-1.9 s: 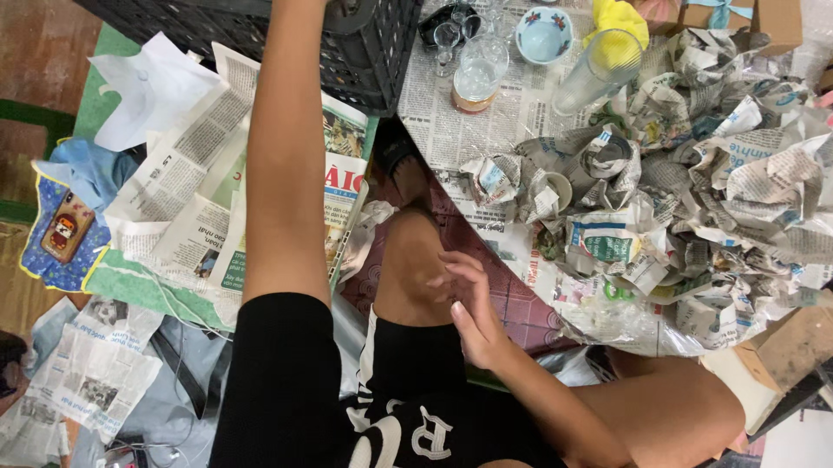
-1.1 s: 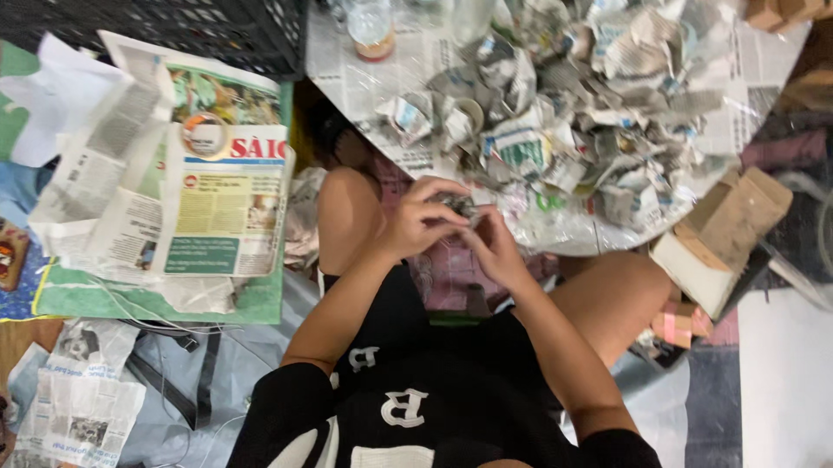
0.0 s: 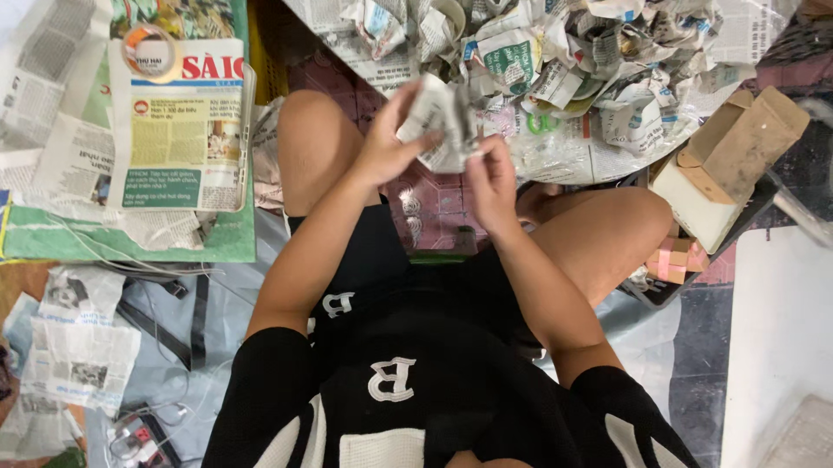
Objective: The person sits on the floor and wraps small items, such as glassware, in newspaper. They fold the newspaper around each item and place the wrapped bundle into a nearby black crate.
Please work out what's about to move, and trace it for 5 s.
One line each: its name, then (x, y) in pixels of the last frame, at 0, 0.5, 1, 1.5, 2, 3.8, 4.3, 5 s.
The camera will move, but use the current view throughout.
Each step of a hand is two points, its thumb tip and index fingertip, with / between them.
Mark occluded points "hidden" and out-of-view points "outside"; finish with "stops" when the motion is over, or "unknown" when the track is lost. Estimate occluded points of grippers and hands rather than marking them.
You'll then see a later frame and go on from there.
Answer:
newspaper sheet with red SAIGON masthead: (440, 124) (440, 105) (456, 89) (430, 102) (449, 95) (332, 185) (335, 180) (349, 220)
left hand: (442, 137)/(429, 80) (413, 97)/(407, 70) (398, 104)/(396, 102) (438, 138)/(418, 117) (404, 116)/(395, 108) (378, 203)/(368, 159) (375, 193)/(368, 157) (396, 249)/(402, 204)
right hand: (474, 152)/(479, 157) (495, 134)/(505, 136) (526, 100)/(530, 92) (428, 150)/(438, 107) (509, 122)/(520, 89) unknown

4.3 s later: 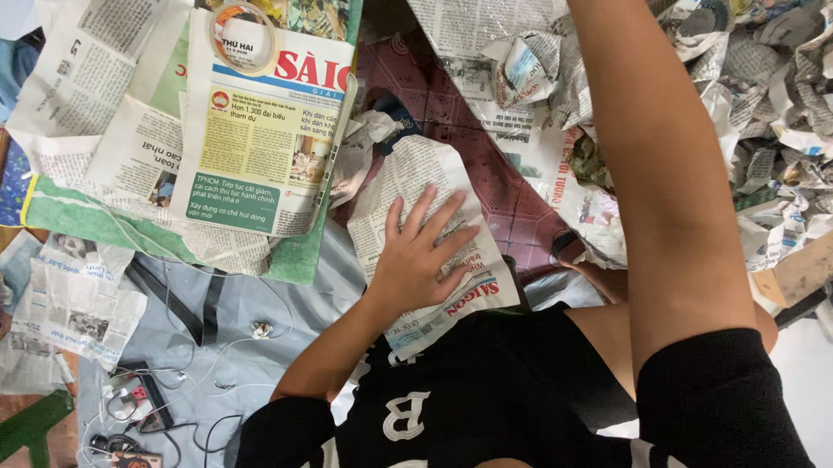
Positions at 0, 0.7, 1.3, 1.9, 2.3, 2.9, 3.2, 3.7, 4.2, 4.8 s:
newspaper sheet with red SAIGON masthead: (427, 244) (428, 284) (418, 303) (420, 294) (413, 282) (405, 283) (395, 286) (382, 306) (392, 292) (404, 285)
clear drinking glass: hidden (442, 213) (431, 232) (427, 236) (422, 233) hidden hidden hidden hidden hidden
left hand: (468, 269)/(474, 233) (470, 326)/(491, 285) (414, 241)/(405, 184) (410, 280)/(405, 214) (413, 259)/(409, 205) (401, 255)/(416, 236) (385, 283)/(398, 255) (377, 286)/(408, 251) (379, 277)/(399, 235) (399, 296)/(385, 262)

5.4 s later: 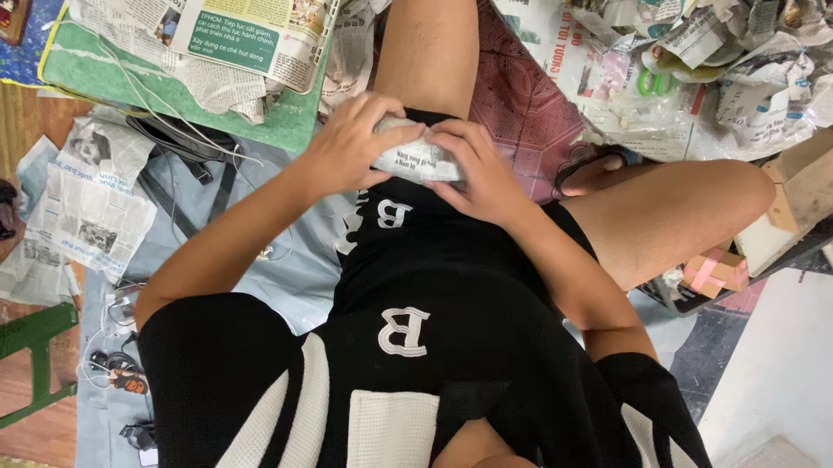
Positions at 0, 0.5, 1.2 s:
newspaper sheet with red SAIGON masthead: (416, 153) (394, 157) (401, 134)
left hand: (394, 174)/(419, 128) (396, 194)/(379, 126) (410, 172)/(368, 101)
right hand: (430, 184)/(429, 138) (419, 171)/(416, 156) (452, 156)/(442, 140)

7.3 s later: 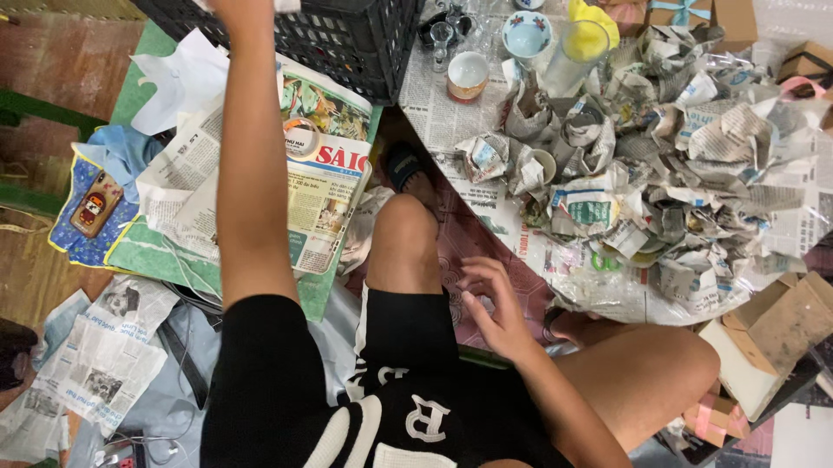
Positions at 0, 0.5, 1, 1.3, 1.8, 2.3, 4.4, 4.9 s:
newspaper sheet with blue strip and red headline: hidden hidden (334, 108) (388, 242) (379, 260) (391, 271) (458, 270) (440, 266)
right hand: (465, 296)/(465, 271) (471, 301)/(471, 275) (505, 263)/(513, 221) (503, 231)/(523, 181) (433, 252)/(440, 249) (431, 266)/(438, 263) unknown

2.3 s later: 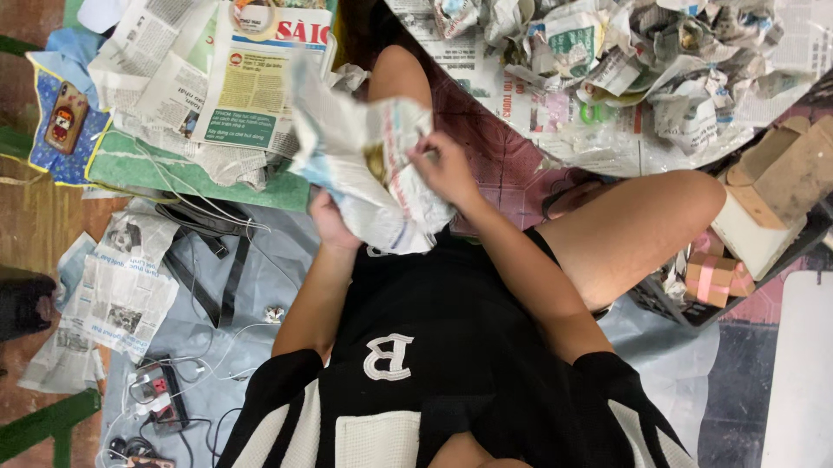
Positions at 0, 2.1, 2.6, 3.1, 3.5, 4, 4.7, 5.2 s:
newspaper sheet with blue strip and red headline: (368, 162) (437, 149) (418, 148) (421, 169) (405, 138) (385, 143) (424, 162) (418, 165)
light blue floral bowl: hidden hidden hidden (361, 26) (394, 128) (391, 144) (407, 158) (410, 158)
left hand: (331, 183)/(349, 163) (439, 152)/(438, 108) (440, 155)/(439, 112) (448, 185)/(435, 131) (422, 210)/(420, 187) (311, 103)/(309, 93) (407, 196)/(396, 162) (409, 192)/(398, 162)

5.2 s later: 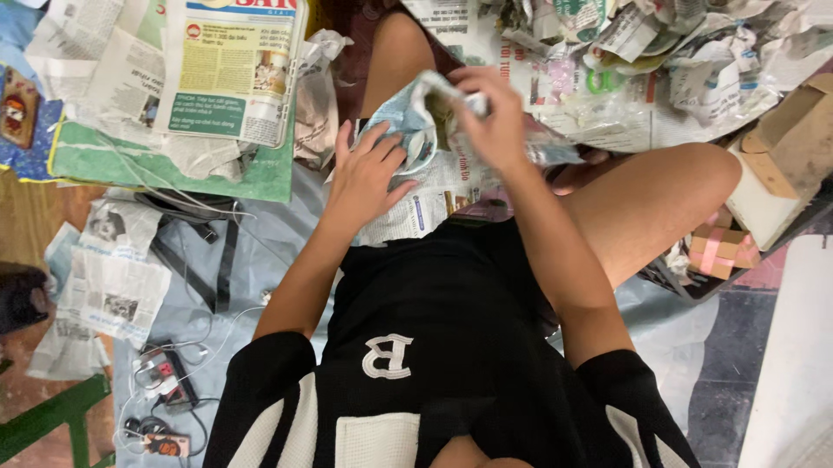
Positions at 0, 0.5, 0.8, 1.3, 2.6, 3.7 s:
newspaper sheet with blue strip and red headline: (423, 156) (391, 181) (399, 172) (406, 167) (391, 149) (394, 130)
left hand: (415, 186)/(402, 155) (387, 126)/(392, 72) (387, 132)/(394, 81) (386, 136)/(396, 100) (358, 160)/(353, 156) (380, 152)/(399, 131)
right hand: (452, 100)/(454, 93) (387, 189)/(396, 135) (415, 192)/(405, 132) (451, 135)/(437, 120) (404, 202)/(386, 142) (406, 146)/(410, 126)

